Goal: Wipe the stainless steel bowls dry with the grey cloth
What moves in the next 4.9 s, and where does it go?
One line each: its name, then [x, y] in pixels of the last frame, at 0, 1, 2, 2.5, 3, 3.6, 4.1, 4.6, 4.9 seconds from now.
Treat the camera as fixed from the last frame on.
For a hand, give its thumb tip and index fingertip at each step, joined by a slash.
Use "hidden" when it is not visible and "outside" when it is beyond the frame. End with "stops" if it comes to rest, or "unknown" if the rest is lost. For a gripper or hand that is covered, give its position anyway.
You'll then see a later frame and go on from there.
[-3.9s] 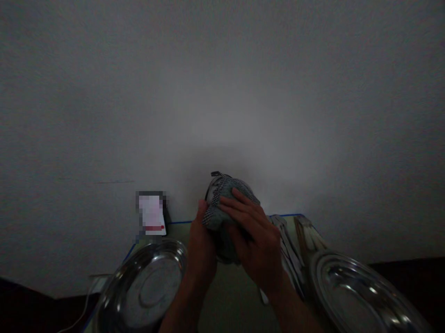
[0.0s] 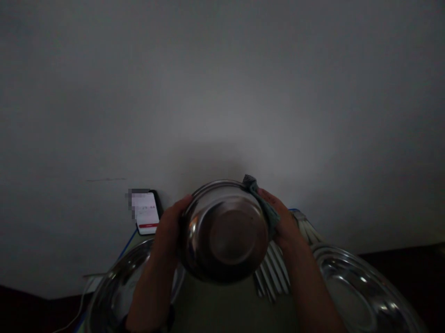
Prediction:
grey cloth: [261, 202] hidden [251, 204] [244, 200] [233, 247] [230, 275] stops
stainless steel bowl: [225, 231] [217, 199] [241, 226] [212, 219] [192, 215] [240, 228] [257, 241] [260, 244] [267, 247]
stack of nested steel bowls: [362, 294] [362, 294] [362, 294] [362, 294] [362, 294] [362, 294] [362, 294] [364, 296] [382, 310]
left hand: [190, 197]/[190, 209] [176, 204]/[184, 204] [234, 206]/[229, 243] [178, 197]/[190, 209] [168, 213]/[178, 231] [250, 282]/[260, 267] [251, 245]/[244, 231] [258, 240]/[251, 227] [266, 242]/[255, 218]

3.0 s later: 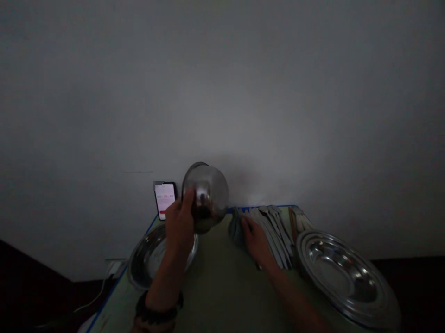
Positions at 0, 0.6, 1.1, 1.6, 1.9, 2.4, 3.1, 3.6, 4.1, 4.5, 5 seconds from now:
grey cloth: [236, 228] [233, 250] stops
stainless steel bowl: [205, 197] [242, 213] [256, 227] [259, 229] [265, 230] [258, 235] [282, 251] [320, 284] [352, 296] [363, 291] [363, 291]
stack of nested steel bowls: [344, 275] [344, 275] [344, 275] [344, 271] [356, 279] [299, 232] [290, 247] [329, 269] [351, 276] [362, 281] [362, 281]
left hand: [192, 189]/[198, 201] [246, 236]/[253, 226] [250, 223]/[245, 214] [256, 219]/[251, 212] [261, 217]/[254, 204] [259, 218]/[257, 206] [260, 221]/[270, 223] [306, 244]/[299, 234] [333, 250]/[315, 242] [250, 239]/[245, 244] [192, 250]/[196, 229]
right hand: [240, 217]/[235, 219] [266, 221]/[261, 208] [327, 242]/[333, 227] [366, 260]/[364, 257] [384, 265]/[380, 262] [328, 219]/[326, 219] [318, 230]/[311, 218] [348, 247]/[339, 232] [362, 250]/[358, 241] [293, 249]/[289, 233] [229, 271]/[224, 251]

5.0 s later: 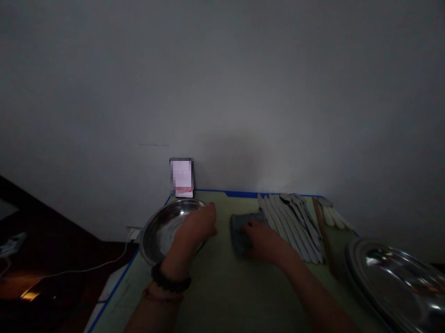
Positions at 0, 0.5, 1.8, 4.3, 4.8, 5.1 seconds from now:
grey cloth: [247, 232] [247, 232] [247, 232] [275, 177] [239, 212] [273, 184]
stainless steel bowl: [172, 232] [183, 219] [191, 205] [295, 204] [246, 176] [263, 188]
left hand: [210, 230]/[213, 209] [199, 222]/[200, 220] [198, 228]/[199, 231] [267, 187]/[266, 168] [222, 162]/[222, 153] [242, 168]/[238, 154]
right hand: [249, 256]/[242, 234] [246, 248]/[242, 235] [249, 228]/[246, 211] [268, 196]/[274, 169] [253, 220]/[240, 204] [271, 199]/[275, 175]

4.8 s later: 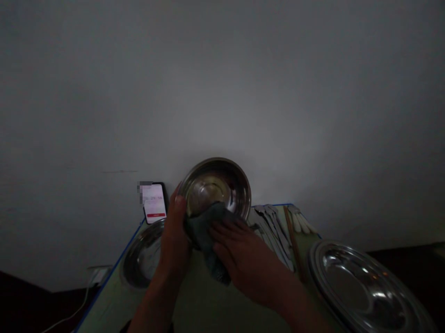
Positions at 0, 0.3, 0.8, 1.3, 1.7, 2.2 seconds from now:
grey cloth: [211, 236] [243, 202] [243, 213] [252, 210] [243, 211] [250, 213]
stainless steel bowl: [214, 199] [227, 210] [230, 227] [229, 227] [228, 225] [231, 232]
left hand: [181, 194]/[186, 181] [196, 199]/[200, 182] [205, 203]/[214, 190] [201, 197]/[213, 193] [204, 199]/[212, 189] [209, 204]/[216, 194]
right hand: [214, 246]/[206, 229] [236, 220]/[239, 196] [247, 207]/[259, 182] [258, 197]/[267, 180] [245, 206]/[255, 187] [247, 205]/[252, 195]

